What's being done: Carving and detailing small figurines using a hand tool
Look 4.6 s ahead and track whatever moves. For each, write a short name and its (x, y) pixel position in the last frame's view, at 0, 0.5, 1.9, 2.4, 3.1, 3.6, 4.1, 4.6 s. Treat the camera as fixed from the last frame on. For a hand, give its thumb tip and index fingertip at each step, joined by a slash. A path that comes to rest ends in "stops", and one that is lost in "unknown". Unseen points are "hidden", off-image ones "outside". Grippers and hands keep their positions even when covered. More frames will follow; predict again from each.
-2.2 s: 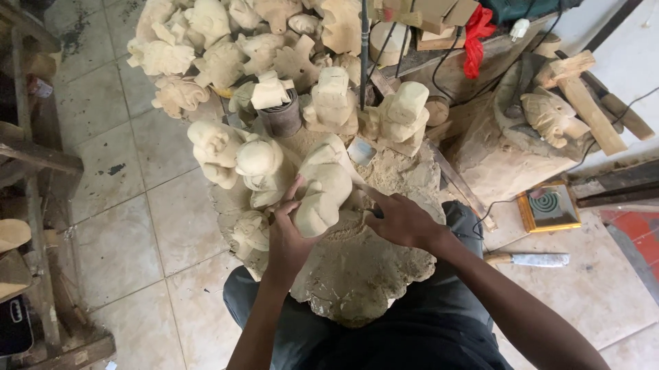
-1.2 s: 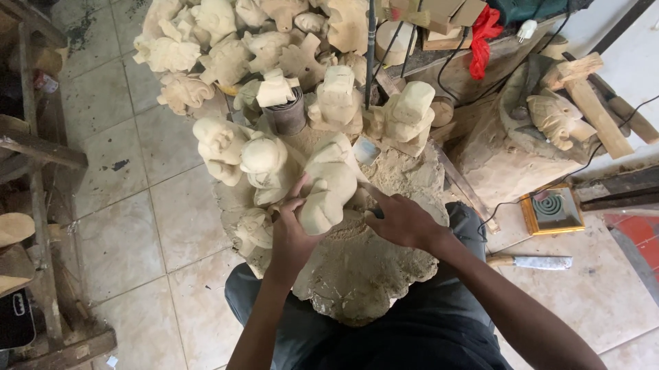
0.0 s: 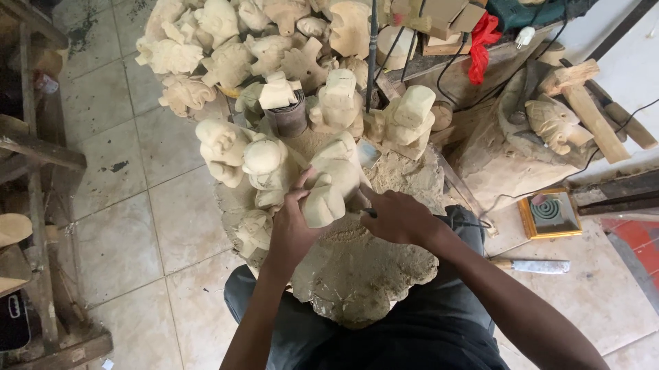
pale wooden figurine: (332, 182) (331, 182) (329, 188) (324, 190) (318, 188) stops
left hand: (332, 218)/(307, 197) (332, 216)/(308, 196) (339, 220)/(304, 203) (337, 219)/(297, 205) (330, 217)/(290, 206) (324, 218)/(292, 207) (322, 224)/(283, 207) (322, 218)/(290, 207)
right hand: (362, 214)/(360, 183) (363, 211)/(363, 179) (371, 211)/(370, 183) (369, 216)/(369, 194) (370, 212)/(365, 187) stops

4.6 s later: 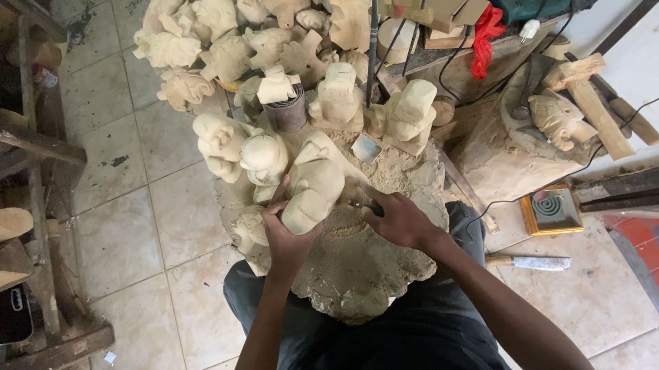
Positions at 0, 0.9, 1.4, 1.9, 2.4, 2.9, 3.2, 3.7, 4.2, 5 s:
pale wooden figurine: (314, 184) (314, 183) (314, 183) (316, 184) (317, 184) (322, 185) (317, 185) (320, 182) (320, 180) (329, 171)
black corded rotary carving tool: (376, 209) (375, 208) (382, 205) (381, 206) (381, 209) (375, 208) (389, 210) (389, 203) (386, 205) (397, 196)
left hand: (321, 213)/(288, 203) (320, 214)/(288, 202) (322, 216)/(282, 204) (326, 218)/(283, 205) (325, 216)/(285, 204) (331, 213)/(294, 207) (326, 217)/(286, 204) (324, 212)/(287, 205) (328, 207)/(289, 201) (338, 187)/(301, 174)
right hand: (367, 208)/(363, 183) (367, 208)/(361, 180) (372, 205)/(369, 179) (373, 205)/(368, 179) (373, 206)/(368, 180) (365, 209)/(361, 175) (376, 208)/(377, 186) (375, 198)/(375, 177) (377, 205)/(375, 179) (388, 191)/(380, 171)

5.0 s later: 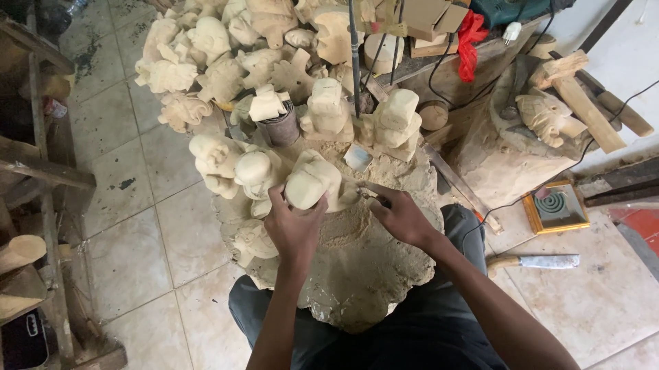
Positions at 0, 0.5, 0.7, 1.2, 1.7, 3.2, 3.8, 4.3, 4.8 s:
black corded rotary carving tool: (384, 202) (382, 206) (380, 205) (378, 207) (377, 207) (367, 207) stops
left hand: (325, 197)/(288, 187) (325, 197)/(288, 187) (325, 199)/(288, 189) (324, 198)/(287, 188) (325, 199)/(288, 190) (322, 200)/(285, 197) (323, 203)/(287, 203) (328, 203)/(294, 205) (328, 201)/(292, 203)
right hand: (374, 198)/(367, 179) (369, 200)/(366, 182) (367, 200)/(366, 182) (367, 202)/(364, 185) (366, 203)/(364, 186) (355, 208)/(355, 188) stops

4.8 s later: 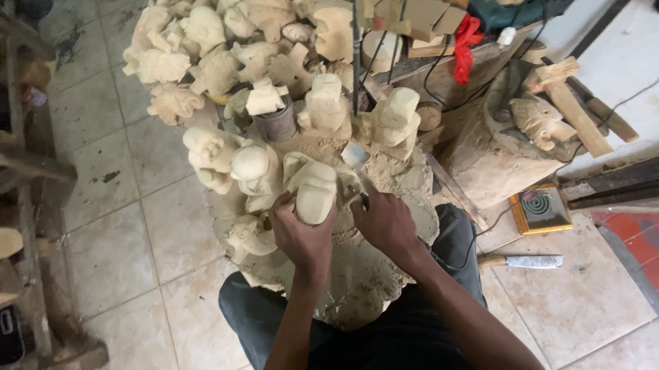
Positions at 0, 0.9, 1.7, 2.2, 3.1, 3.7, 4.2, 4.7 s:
pale wooden figurine: (315, 187) (314, 185) (315, 185) (315, 186) (335, 182) stops
black corded rotary carving tool: (366, 201) (371, 200) (365, 196) (364, 196) (387, 211) (378, 223) (380, 226) (374, 236)
left hand: (331, 198)/(295, 198) (326, 196)/(293, 196) (330, 196)/(294, 197) (332, 194)/(294, 196) (339, 193)/(328, 156) stops
right hand: (355, 204)/(359, 181) (358, 202)/(364, 180) (356, 198)/(356, 174) (357, 197)/(361, 181) (376, 213)/(365, 196) (366, 224)/(356, 201) (368, 223)/(360, 204) (361, 232)/(359, 215)

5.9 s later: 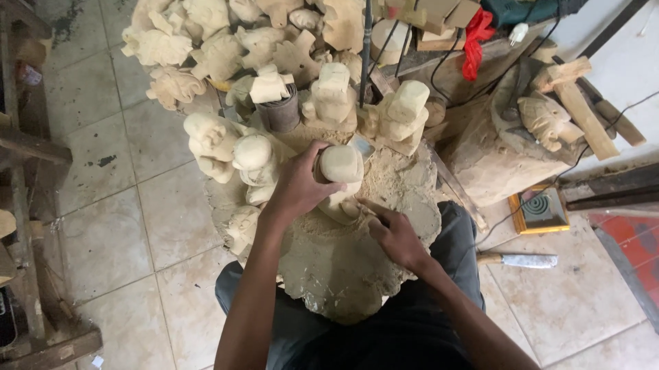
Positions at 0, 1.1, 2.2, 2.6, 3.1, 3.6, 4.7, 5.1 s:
pale wooden figurine: (341, 179) (322, 166) stops
black corded rotary carving tool: (383, 221) (376, 197) (378, 195) (378, 193) (379, 190) (376, 196) (368, 194) (362, 194)
left hand: (341, 185)/(334, 150) (329, 168)/(297, 145) (331, 164)/(300, 144) (332, 165)/(300, 145) stops
right hand: (374, 222)/(365, 200) (369, 197)/(362, 173) (367, 190)/(361, 172) (367, 191)/(359, 175) (370, 184)/(357, 176) (365, 194)/(363, 173) (352, 190)/(355, 173) (345, 182)/(353, 175)

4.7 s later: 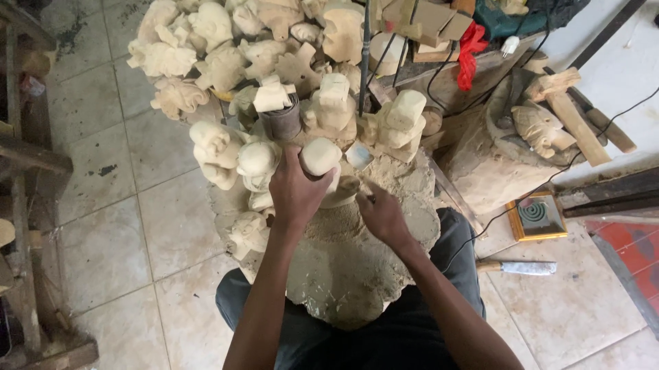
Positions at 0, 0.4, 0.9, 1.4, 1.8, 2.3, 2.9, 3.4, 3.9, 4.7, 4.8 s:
black corded rotary carving tool: (370, 198) (364, 198) (358, 200) (362, 197) (379, 198) (373, 196) (373, 203) (367, 204) (392, 213) (373, 225) (373, 226)
left hand: (332, 171)/(300, 151) (333, 172)/(300, 153) (332, 172)/(301, 151) (334, 172)/(301, 151) (335, 173)/(302, 149) (331, 174)/(303, 154) (338, 184)/(306, 166) (338, 183)/(308, 165) (338, 178)/(314, 151) (338, 165)/(319, 127) (338, 169)/(319, 130)
right hand: (354, 194)/(357, 178) (348, 186)/(355, 180) (346, 200)/(356, 182) (348, 196)/(354, 179) (366, 195)/(367, 179) (364, 194)/(362, 180) (359, 199)/(362, 184) (350, 205)/(360, 187) (384, 197)/(374, 183) (365, 209)/(352, 189) (366, 208)/(353, 191)

